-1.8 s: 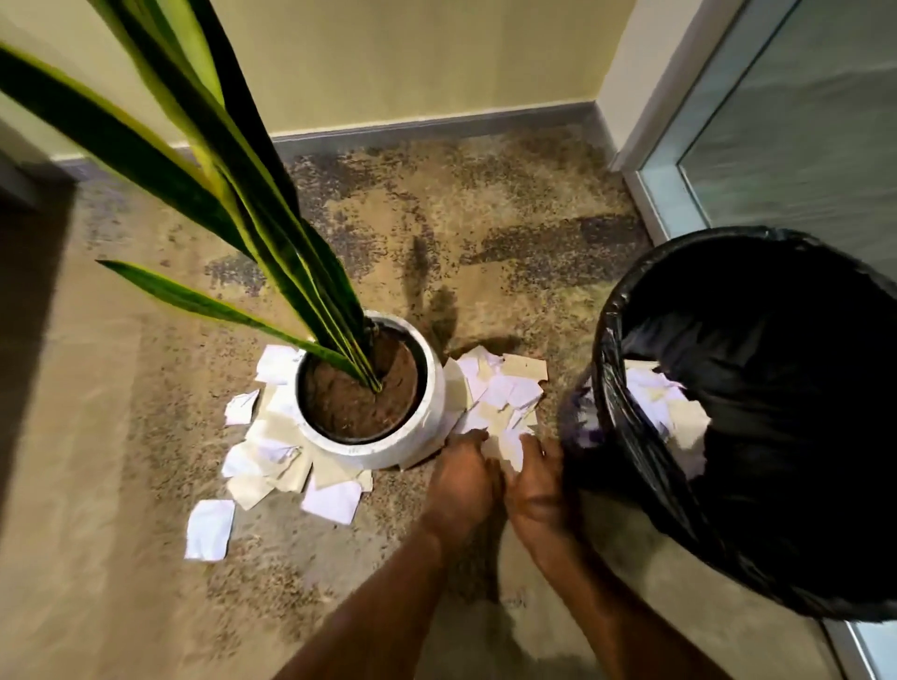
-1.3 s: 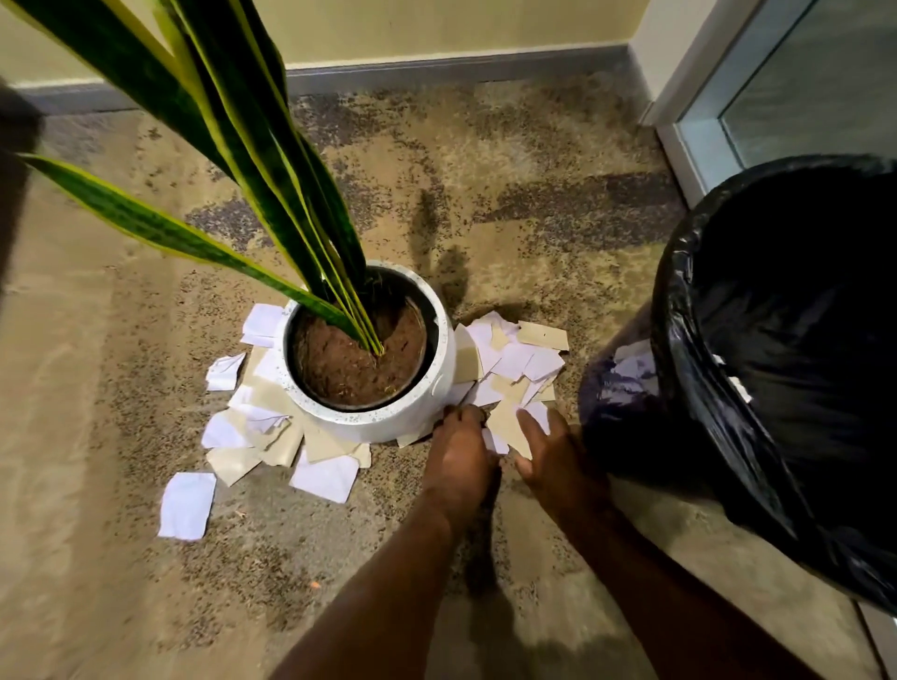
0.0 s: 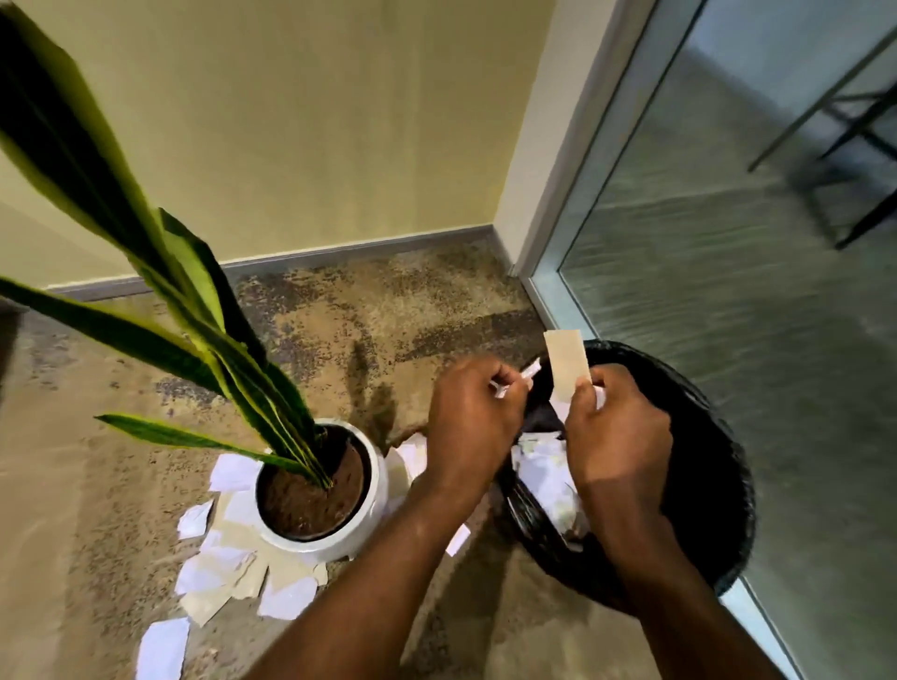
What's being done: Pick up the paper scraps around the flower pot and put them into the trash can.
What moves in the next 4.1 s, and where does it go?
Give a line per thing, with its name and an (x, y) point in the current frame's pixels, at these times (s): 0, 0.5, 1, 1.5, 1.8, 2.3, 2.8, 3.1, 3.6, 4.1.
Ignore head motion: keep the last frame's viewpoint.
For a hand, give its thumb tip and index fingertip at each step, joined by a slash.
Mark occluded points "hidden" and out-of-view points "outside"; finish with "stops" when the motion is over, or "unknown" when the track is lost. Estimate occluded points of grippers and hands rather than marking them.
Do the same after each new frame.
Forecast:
white paper scrap: hidden hidden (438, 472) (439, 520) (435, 522) (425, 505) (417, 488) (460, 408) (599, 404) (603, 434)
bunch of beige and white scraps: (454, 450) (454, 450) (454, 450) (455, 448) (454, 449) (441, 484) (438, 459) (521, 398) (654, 413) (642, 419)
left hand: (515, 381)/(519, 389) (487, 389)/(501, 371) (450, 518)/(433, 498) (450, 540)/(424, 507) (444, 530)/(427, 509) (434, 529)/(428, 517) (433, 495)/(419, 483) (474, 413)/(451, 388) (610, 425)/(575, 389) (628, 470)/(572, 392)
right hand: (586, 379)/(585, 378) (548, 416)/(558, 389) (434, 484)/(453, 455) (426, 491)/(437, 446) (438, 471)/(430, 456) (454, 488)/(452, 454) (440, 472)/(451, 443) (551, 389)/(557, 374) (702, 402)/(689, 413) (672, 406)/(670, 431)

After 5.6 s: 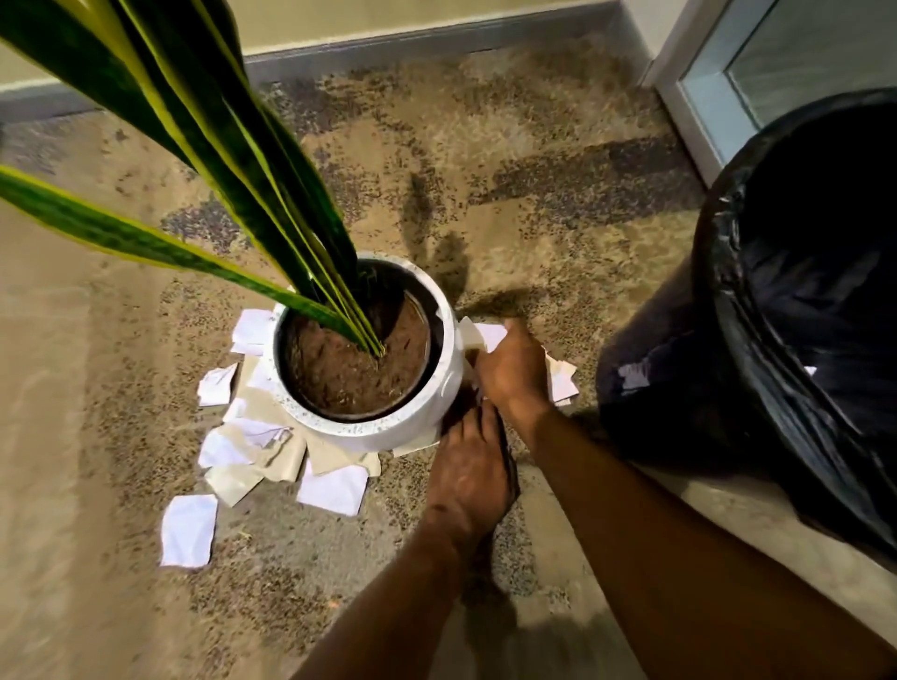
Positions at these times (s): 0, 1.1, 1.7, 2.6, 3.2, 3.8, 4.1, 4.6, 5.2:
handful of white and beige scraps: (488, 339) (537, 373) (565, 390) outside outside hidden hidden hidden hidden
paper scrap with colorful print: hidden hidden hidden hidden hidden (674, 461) (568, 439) (509, 427) (488, 442)
left hand: (510, 445)/(488, 398) (516, 399)/(508, 350) (529, 415)/(525, 413) (770, 126)/(715, 160) outside outside (770, 167)/(770, 118) (508, 472)/(495, 435) (475, 466)/(456, 411)
right hand: (476, 350)/(498, 328) (560, 395)/(578, 384) (595, 405)/(595, 402) outside outside outside outside (507, 467)/(522, 414) (477, 460)/(498, 400)

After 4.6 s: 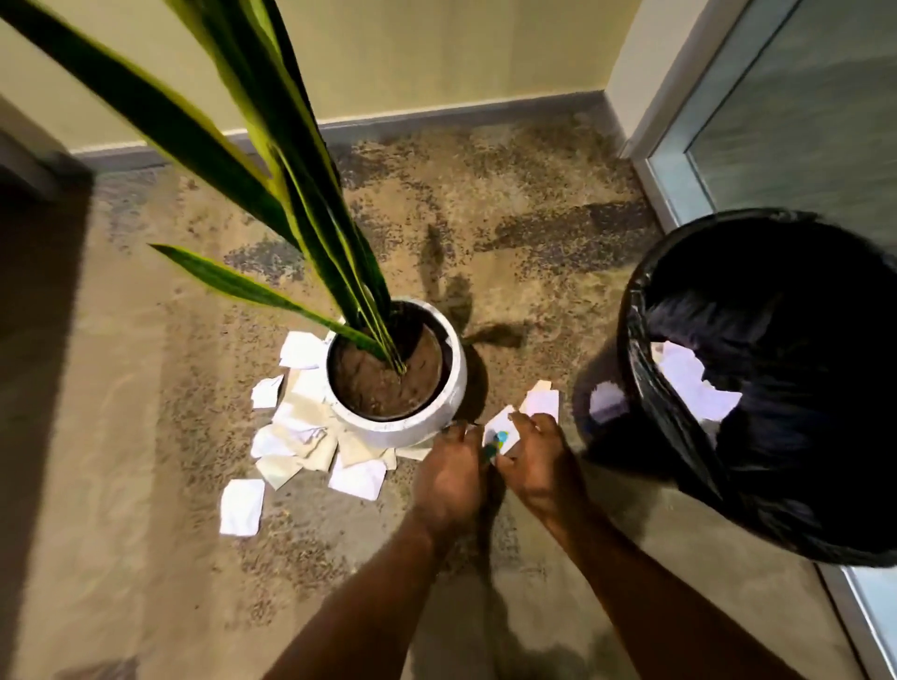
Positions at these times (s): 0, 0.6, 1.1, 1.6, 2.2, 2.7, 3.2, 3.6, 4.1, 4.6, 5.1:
paper scrap with colorful print: (500, 432) (484, 445) (496, 446) (515, 433) (658, 284) (675, 350) (690, 406) stops
beige rectangular paper scrap: (413, 451) (413, 451) (413, 451) (413, 451) (413, 451) (413, 451) (413, 451) (431, 452) (423, 455) (431, 459) (465, 439)
stacked white and tan scraps: (541, 402) (541, 402) (541, 402) (541, 402) (541, 402) (541, 402) (540, 403) (540, 403) (532, 388) (520, 397) (513, 392)
left hand: (498, 464)/(488, 437) (472, 462)/(458, 418) (479, 460)/(469, 429) (496, 435)/(491, 434) (686, 240)/(678, 273) (816, 272)/(779, 237) (566, 355)/(574, 345) (450, 458)/(433, 445) (444, 466)/(405, 459) (431, 475)/(430, 465) (462, 444)/(462, 444)
right hand: (497, 462)/(511, 421) (474, 458)/(493, 411) (490, 454)/(495, 429) (520, 434)/(529, 434) (773, 249)/(741, 290) (896, 298)/outside (578, 343)/(563, 334) (526, 431)/(536, 417) (516, 403)/(550, 385) (515, 410)/(526, 398) (503, 411)/(509, 407)

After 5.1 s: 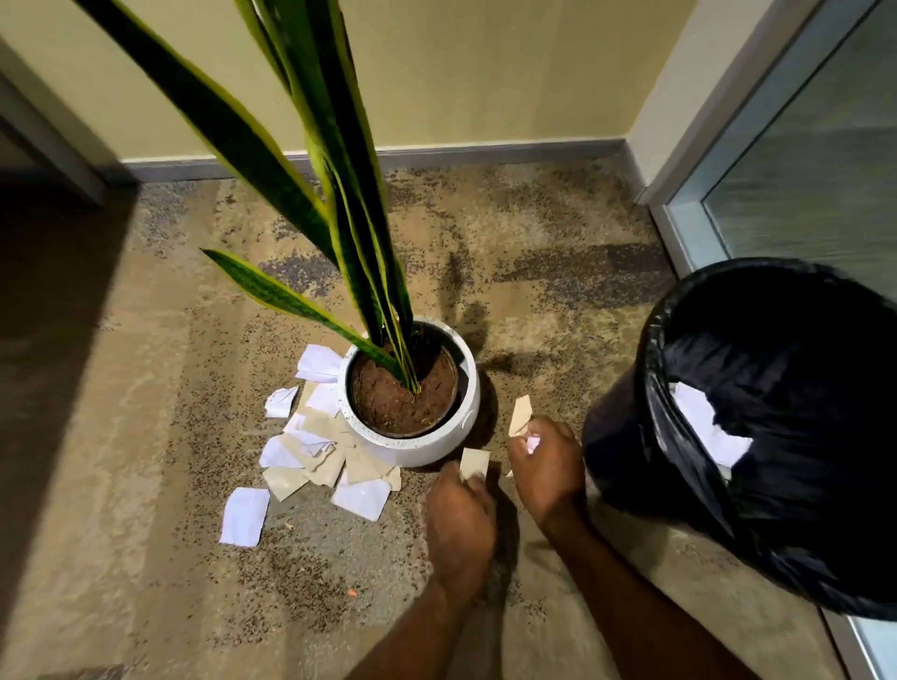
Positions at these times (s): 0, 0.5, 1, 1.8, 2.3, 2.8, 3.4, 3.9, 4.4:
beige rectangular paper scrap: (474, 464) (610, 275) (817, 279) hidden hidden hidden hidden hidden hidden
stacked white and tan scraps: (523, 421) (647, 287) (864, 372) hidden hidden hidden hidden hidden hidden
white square paper scrap: (244, 516) (244, 516) (244, 516) (244, 516) (246, 496) (258, 484) (291, 473) (299, 472) (282, 477)
white and beige paper pieces: (362, 496) (362, 496) (362, 496) (362, 496) (350, 500) (361, 471) (366, 461) (368, 458) (355, 469)
left hand: (471, 469)/(470, 469) (574, 285)/(580, 344) (756, 317)/(738, 344) (542, 385)/(555, 375) (271, 497)/(240, 496) (272, 484)/(249, 489) (288, 463)/(252, 473) (313, 470)/(275, 486) (287, 475)/(282, 486)
right hand: (513, 439)/(519, 435) (645, 308)/(645, 310) (869, 391)/(848, 356) (610, 374)/(596, 349) (330, 525)/(351, 481) (355, 492)/(355, 457) (366, 498)/(359, 487) (371, 498)/(363, 473) (356, 496)/(351, 486)

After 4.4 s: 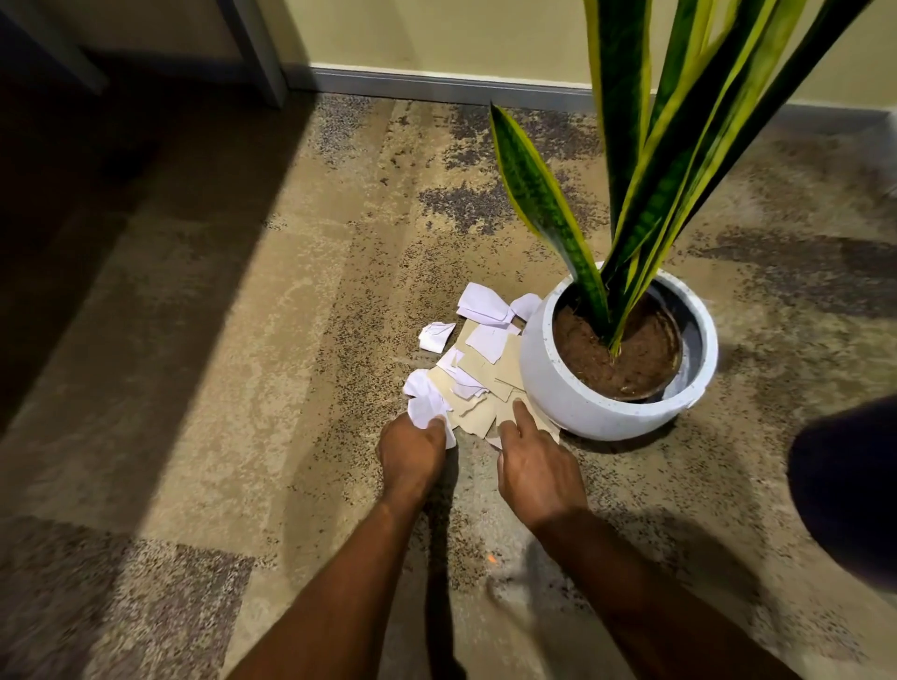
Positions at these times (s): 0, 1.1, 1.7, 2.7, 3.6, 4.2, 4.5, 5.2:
white square paper scrap: (430, 414) (429, 414) (498, 392) outside hidden hidden hidden hidden
white and beige paper pieces: (507, 426) (507, 423) (588, 416) outside hidden hidden hidden hidden
torn beige paper pieces: hidden hidden hidden hidden (598, 340) (481, 367) (477, 361) (480, 383)
beige square paper piece: hidden hidden hidden outside (601, 426) (528, 415) (524, 419) (523, 423)
left hand: (440, 413)/(427, 423) (437, 417)/(426, 419) (511, 420)/(487, 479) outside (810, 356)/(816, 354) (470, 363)/(445, 351) (488, 359)/(441, 347) (479, 373)/(450, 371)
right hand: (513, 455)/(507, 443) (524, 460)/(514, 435) (633, 440)/(626, 402) outside (892, 390)/(860, 381) (519, 410)/(581, 444) (521, 400)/(561, 437) (539, 441)/(535, 446)

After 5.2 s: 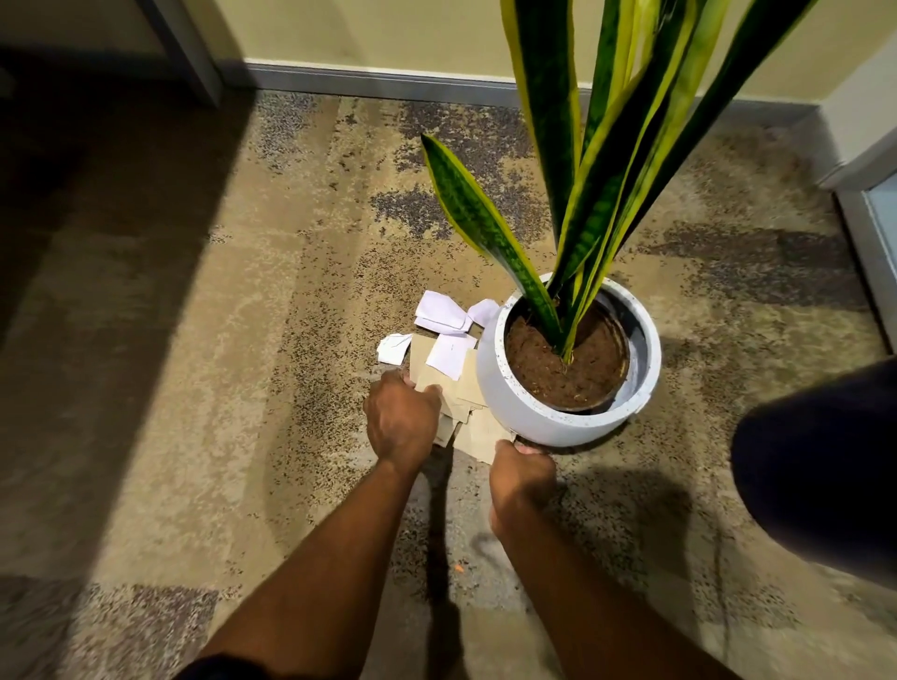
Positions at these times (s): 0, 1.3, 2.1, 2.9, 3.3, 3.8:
torn beige paper pieces: (437, 400) (444, 394) outside hidden hidden hidden
beige square paper piece: (482, 436) (528, 464) outside hidden hidden hidden
left hand: (438, 386)/(410, 385) (411, 406)/(402, 408) outside outside outside (836, 344)/(882, 350)
right hand: (500, 448)/(497, 453) (553, 452)/(543, 446) outside outside outside outside

